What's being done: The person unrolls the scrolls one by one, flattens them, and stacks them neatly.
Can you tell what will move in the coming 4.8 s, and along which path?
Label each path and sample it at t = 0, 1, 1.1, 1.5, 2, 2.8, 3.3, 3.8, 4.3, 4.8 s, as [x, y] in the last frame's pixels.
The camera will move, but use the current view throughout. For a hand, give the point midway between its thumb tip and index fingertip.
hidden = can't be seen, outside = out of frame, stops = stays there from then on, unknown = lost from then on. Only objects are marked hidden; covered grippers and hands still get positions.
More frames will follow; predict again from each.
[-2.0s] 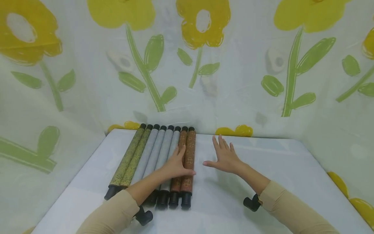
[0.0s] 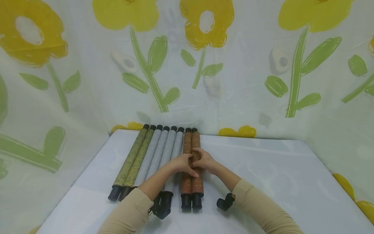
brown patterned scroll: [192, 165] [204, 165] [206, 165] [214, 165] [227, 166] [247, 168] [246, 167] [246, 167] [247, 167] [249, 166]
left hand: [194, 165] [205, 165] [207, 166] [216, 166] [229, 167] [249, 169] [246, 170] [244, 170] stops
right hand: [191, 158] [203, 159] [205, 159] [214, 159] [227, 160] [246, 161] [245, 162] [246, 165] [251, 166] [256, 166]

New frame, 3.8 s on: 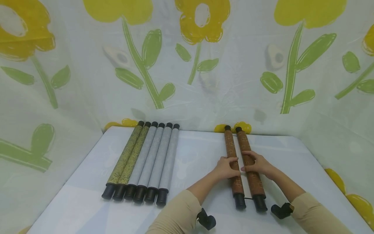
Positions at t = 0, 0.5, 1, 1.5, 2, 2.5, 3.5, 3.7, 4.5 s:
left hand: [240, 167] [238, 168] [239, 167] [238, 168] [233, 168] [230, 168] [229, 167] [227, 167] [225, 167]
right hand: [241, 161] [247, 163] [251, 162] [253, 165] [259, 167] [264, 169] [269, 168] [270, 167] [273, 170]

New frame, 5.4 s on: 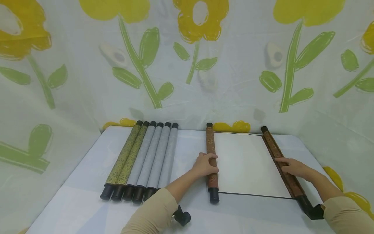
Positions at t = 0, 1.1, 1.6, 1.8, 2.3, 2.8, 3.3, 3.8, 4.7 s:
brown patterned scroll: [246, 162] [247, 162] [255, 163] [257, 163] [264, 163] [263, 163] [262, 162] stops
left hand: [217, 165] [217, 165] [224, 166] [226, 166] [234, 165] [231, 166] [231, 166] [227, 166] [224, 167]
right hand: [280, 165] [283, 167] [291, 168] [294, 168] [304, 167] stops

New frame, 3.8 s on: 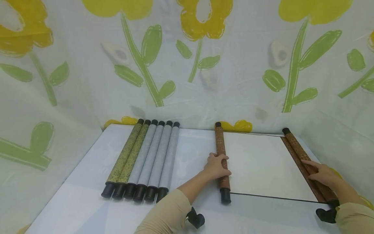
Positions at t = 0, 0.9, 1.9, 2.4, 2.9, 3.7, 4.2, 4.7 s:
brown patterned scroll: [263, 163] [261, 163] [258, 162] [256, 162] [255, 162] [253, 161] [251, 161] [249, 161]
left hand: [229, 166] [225, 167] [217, 162] [215, 163] [211, 162] [207, 162] [203, 161] [199, 160]

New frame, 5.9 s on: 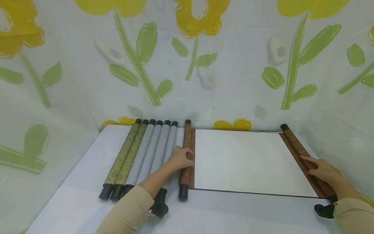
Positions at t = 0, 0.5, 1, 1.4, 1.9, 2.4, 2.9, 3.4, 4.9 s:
left hand: [192, 160] [191, 160] [191, 157] [185, 148] [178, 146] [169, 148] [163, 151] [161, 153] [165, 157]

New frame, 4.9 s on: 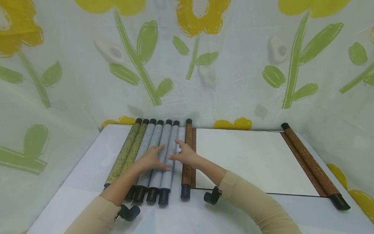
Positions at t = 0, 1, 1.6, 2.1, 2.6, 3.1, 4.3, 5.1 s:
light gray scroll: [165, 157] [168, 157] [170, 151] [177, 150] [185, 153] [190, 155] [198, 156] [203, 157]
left hand: [165, 156] [169, 155] [171, 149] [179, 148] [184, 148] [184, 149] [190, 149] [188, 149]
right hand: [171, 148] [166, 150] [167, 143] [171, 140] [183, 142] [194, 144] [205, 144] [214, 145]

